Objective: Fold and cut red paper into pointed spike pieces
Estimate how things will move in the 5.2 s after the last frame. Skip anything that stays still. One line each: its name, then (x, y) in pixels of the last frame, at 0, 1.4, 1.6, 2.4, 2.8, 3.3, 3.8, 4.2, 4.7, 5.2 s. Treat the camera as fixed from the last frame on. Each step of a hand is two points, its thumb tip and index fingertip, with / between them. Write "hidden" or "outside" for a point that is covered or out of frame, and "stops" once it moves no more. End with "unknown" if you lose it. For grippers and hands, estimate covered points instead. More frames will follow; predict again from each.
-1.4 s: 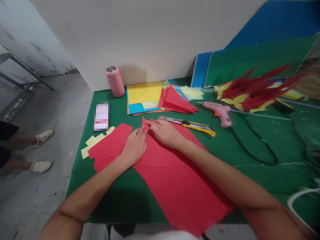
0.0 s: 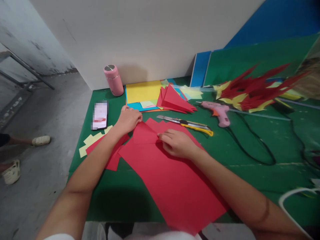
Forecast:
folded red paper piece: (149, 139) (155, 132) (155, 131) (154, 132) (153, 135) (152, 136) (157, 147) (157, 148) (154, 145) (142, 132)
left hand: (138, 118)/(139, 123) (144, 129)/(141, 123) (145, 131)/(143, 125) (144, 135)/(147, 128) (146, 137)/(148, 124) (146, 139)/(148, 122) (147, 150)/(157, 127) (150, 151)/(158, 127) (146, 146)/(151, 121) (131, 130)/(130, 108)
right hand: (163, 140)/(159, 141) (159, 129)/(159, 131) (155, 130)/(155, 129) (154, 132)/(156, 134) (153, 131)/(157, 134) (154, 131)/(161, 135) (156, 127)/(158, 131) (155, 128)/(163, 132) stops

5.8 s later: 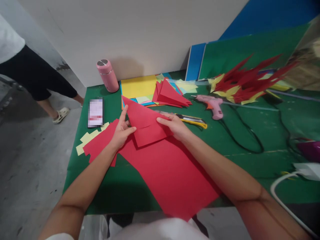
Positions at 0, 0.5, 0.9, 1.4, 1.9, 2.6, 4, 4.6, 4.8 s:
folded red paper piece: (146, 124) (143, 118) (145, 132) (145, 135) (146, 135) (147, 139) (149, 134) (150, 135) (150, 137)
left hand: (139, 126)/(127, 105) (130, 118)/(133, 115) (134, 119)/(132, 116) (136, 123)/(131, 117) (132, 123)/(128, 120) (125, 116)/(125, 117) (124, 112)/(127, 114) stops
right hand: (156, 117)/(154, 116) (152, 131)/(146, 128) (149, 131)/(146, 122) (152, 130)/(149, 121) (152, 125)/(152, 130) (150, 127)/(152, 134) (153, 124)/(158, 133) (153, 123)/(166, 131) (154, 123)/(168, 130)

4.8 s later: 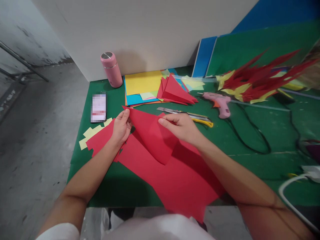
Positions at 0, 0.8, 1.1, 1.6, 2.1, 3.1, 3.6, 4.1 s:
folded red paper piece: (154, 133) (154, 134) (154, 134) (159, 123) (152, 116) (150, 126) (151, 129) (154, 130)
left hand: (128, 108)/(129, 110) (129, 108)/(130, 109) (129, 108)/(130, 109) (131, 114)/(127, 111) (127, 112)/(133, 114) (131, 119)/(135, 123) (151, 131)/(149, 122) (150, 134)/(146, 121)
right hand: (159, 120)/(173, 127) (159, 122)/(159, 126) (160, 121)/(158, 123) (168, 114)/(163, 116) (158, 122)/(154, 126) (158, 137)/(154, 140) (151, 135)/(152, 136) (162, 121)/(151, 116)

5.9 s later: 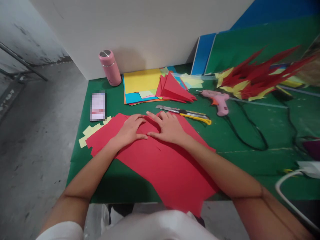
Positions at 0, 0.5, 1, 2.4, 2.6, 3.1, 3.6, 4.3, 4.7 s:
folded red paper piece: (151, 129) (151, 129) (150, 129) (153, 130) (152, 128) (160, 109) (150, 126) (148, 128) (146, 127)
left hand: (148, 137)/(147, 122) (148, 137)/(147, 122) (144, 129)/(146, 122) (144, 130)/(147, 122) (143, 123)/(146, 116) (137, 115)/(138, 115) (135, 113)/(141, 115) (144, 123)/(149, 125) (139, 117)/(145, 115)
right hand: (146, 133)/(147, 112) (146, 132)/(146, 114) (147, 132)/(147, 116) (162, 118)/(163, 116) (163, 115)/(163, 117) (186, 89)/(181, 91) (166, 122)/(162, 123) (156, 132)/(158, 135) (154, 128)/(166, 127)

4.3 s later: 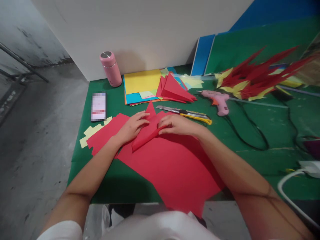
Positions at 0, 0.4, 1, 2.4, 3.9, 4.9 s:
left hand: (144, 124)/(150, 125) (139, 117)/(145, 116) (145, 132)/(147, 119) (148, 129)/(153, 127) stops
right hand: (157, 132)/(159, 135) (154, 128)/(167, 127) (155, 125)/(165, 125) (159, 124)/(162, 124) (146, 140)/(142, 140) (148, 140)/(144, 139)

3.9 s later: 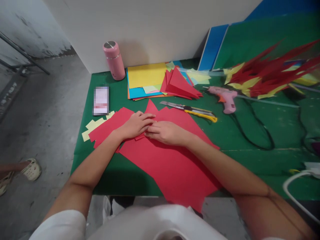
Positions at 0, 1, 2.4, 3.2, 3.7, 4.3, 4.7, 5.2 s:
left hand: (150, 124)/(154, 124) (151, 124)/(154, 123) (150, 122)/(157, 120) (150, 124)/(156, 122) (150, 125)/(156, 122) (150, 125)/(157, 122) (151, 124)/(156, 122) (155, 132)/(156, 117)
right hand: (149, 136)/(144, 135) (150, 136)/(146, 135) (143, 143)/(136, 141) (148, 140)/(142, 139) (170, 128)/(166, 128) (165, 129)/(160, 127) (143, 144)/(139, 142) (185, 110)/(183, 101)

